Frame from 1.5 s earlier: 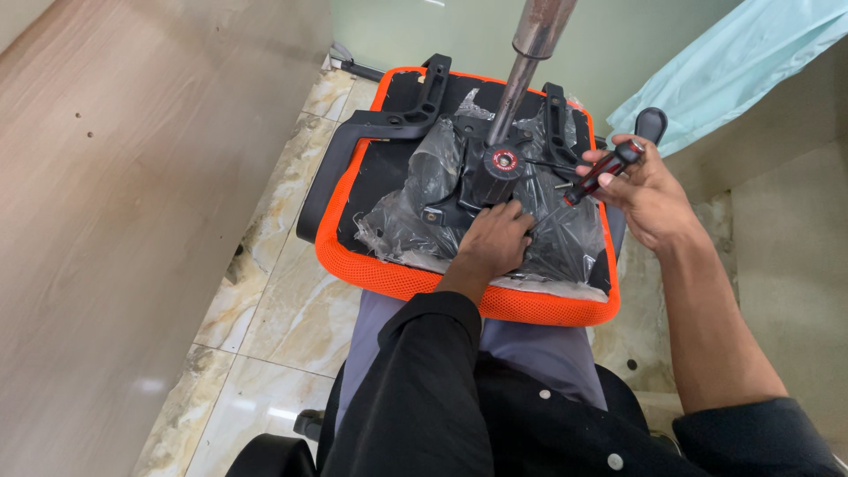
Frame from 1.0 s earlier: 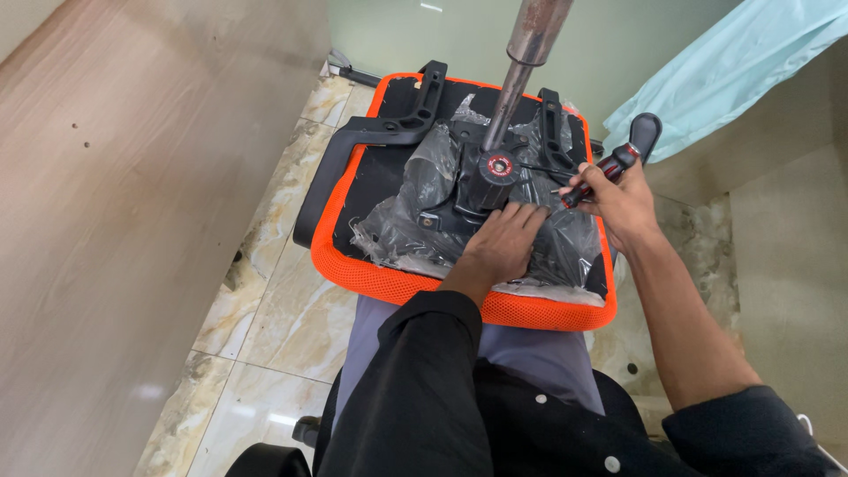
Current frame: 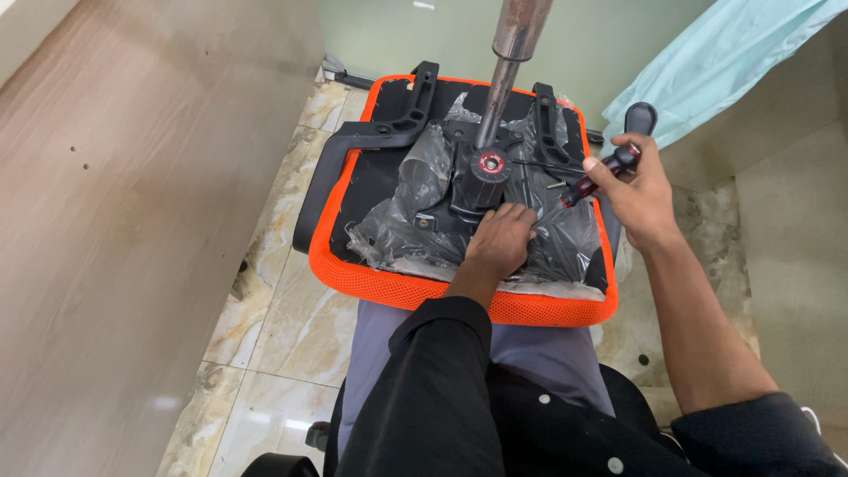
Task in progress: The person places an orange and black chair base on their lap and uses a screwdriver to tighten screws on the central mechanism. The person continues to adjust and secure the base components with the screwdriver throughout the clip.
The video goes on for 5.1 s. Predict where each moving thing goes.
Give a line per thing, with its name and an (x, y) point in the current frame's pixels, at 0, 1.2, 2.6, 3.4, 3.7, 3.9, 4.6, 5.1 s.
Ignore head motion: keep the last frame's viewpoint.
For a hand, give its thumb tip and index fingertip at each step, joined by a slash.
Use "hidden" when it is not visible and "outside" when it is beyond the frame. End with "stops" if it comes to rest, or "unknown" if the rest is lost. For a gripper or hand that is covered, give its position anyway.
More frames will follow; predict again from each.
right hand: (590, 165)/(612, 138) (593, 169)/(610, 143) (596, 168)/(608, 138) (601, 173)/(616, 155) (602, 173)/(620, 166) (601, 173)/(619, 152) (596, 174)/(617, 145) (597, 174)/(613, 148)

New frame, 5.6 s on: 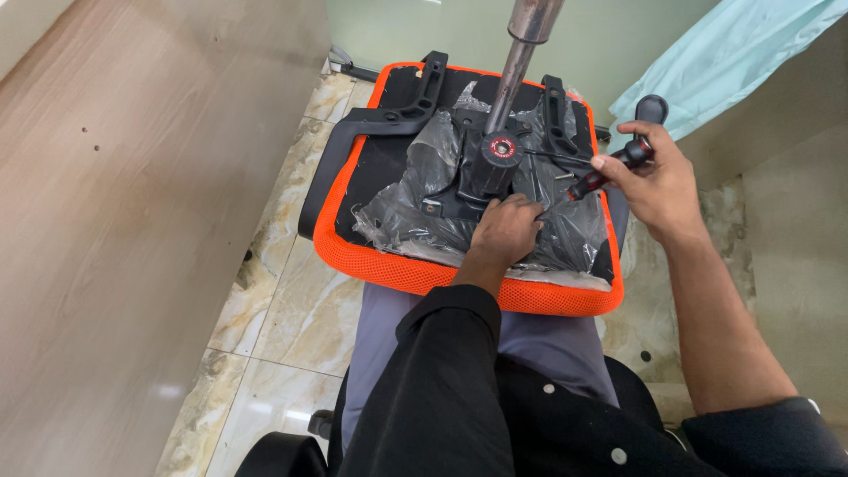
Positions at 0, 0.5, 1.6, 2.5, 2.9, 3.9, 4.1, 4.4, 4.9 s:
black and red screwdriver: (603, 174) (594, 172) (590, 170) (590, 168) (591, 167) (585, 166) (584, 169) (582, 168) (590, 168)
right hand: (602, 165)/(618, 133) (596, 161)/(609, 132) (579, 159)/(606, 139) (591, 167)/(601, 128) (584, 160)/(602, 130) (583, 159)/(597, 119) (575, 156)/(602, 132) (587, 158)/(597, 123) (586, 142)/(608, 138)

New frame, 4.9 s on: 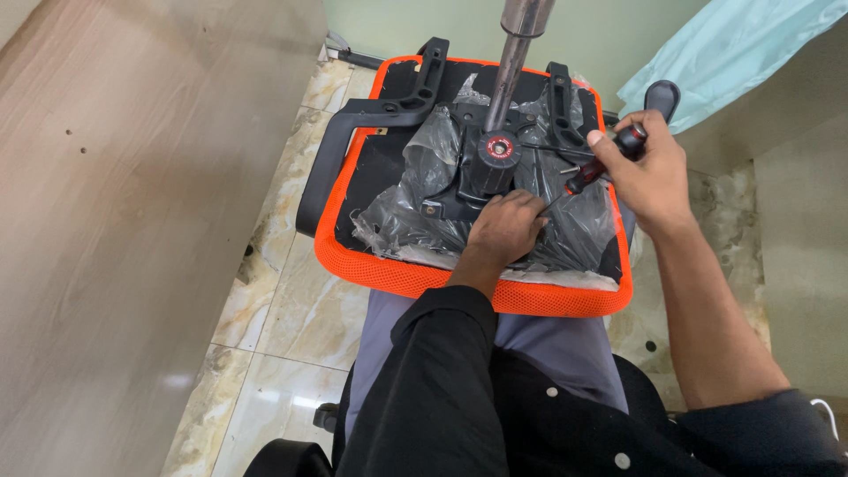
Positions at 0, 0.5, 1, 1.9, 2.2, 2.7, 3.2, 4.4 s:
right hand: (593, 137)/(617, 133) (591, 149)/(611, 126) (602, 153)/(627, 131) (594, 155)/(615, 127) (603, 148)/(620, 129) (617, 166)/(633, 129) (610, 163)/(626, 128) (614, 159)/(627, 138)

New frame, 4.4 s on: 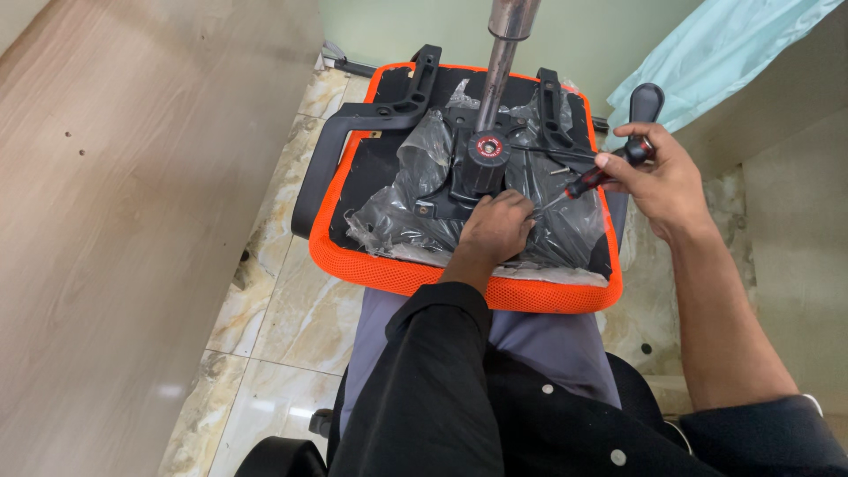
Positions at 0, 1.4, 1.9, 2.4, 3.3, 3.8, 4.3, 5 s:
right hand: (604, 159)/(616, 138) (594, 160)/(600, 130) (589, 153)/(608, 127) (603, 153)/(618, 139) (599, 159)/(612, 131) (597, 162)/(611, 131) (605, 166)/(611, 132) (586, 158)/(615, 138)

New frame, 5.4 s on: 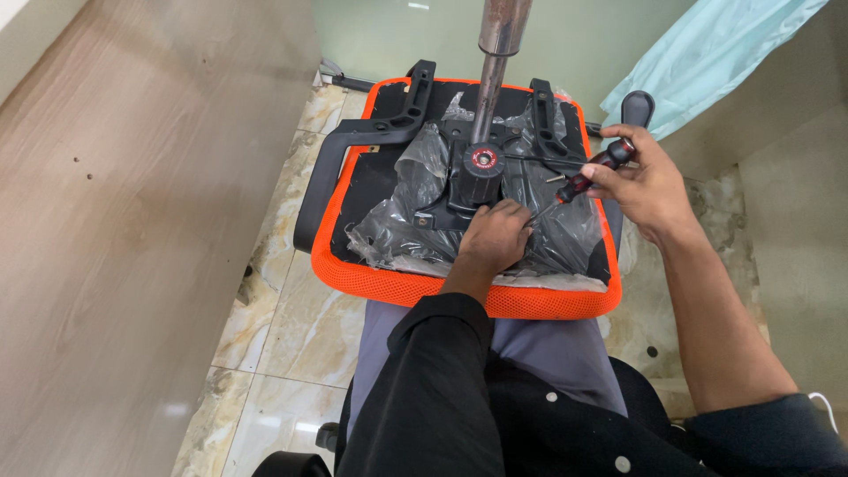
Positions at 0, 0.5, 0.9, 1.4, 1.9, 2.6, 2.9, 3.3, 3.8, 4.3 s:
right hand: (589, 171)/(602, 136) (584, 171)/(600, 144) (591, 167)/(606, 147) (595, 172)/(603, 143) (594, 176)/(606, 138) (590, 165)/(620, 142) (599, 176)/(609, 139) (594, 176)/(607, 141) (591, 181)/(600, 143) (578, 164)/(602, 155)

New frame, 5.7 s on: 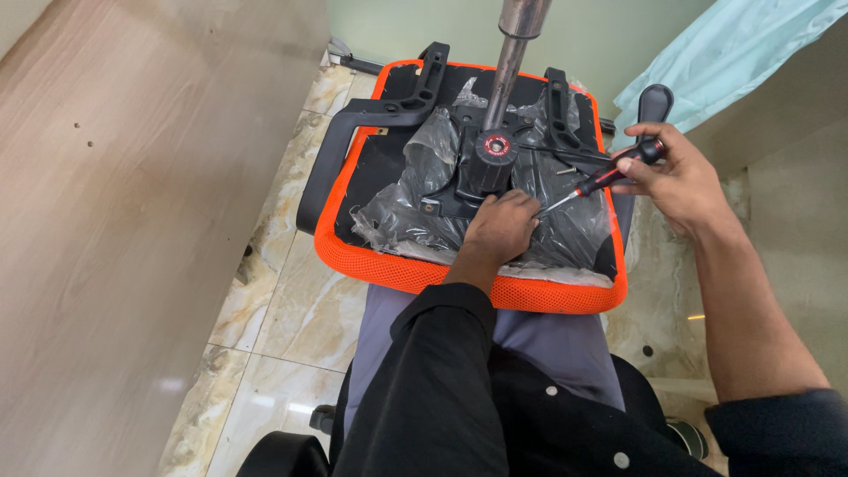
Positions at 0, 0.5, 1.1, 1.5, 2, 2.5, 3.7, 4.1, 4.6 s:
right hand: (620, 158)/(629, 138) (613, 167)/(615, 136) (610, 170)/(624, 157) (611, 169)/(623, 146) (608, 171)/(616, 135) (607, 164)/(624, 137) (602, 167)/(616, 139) (597, 162)/(617, 130) (599, 169)/(612, 135)

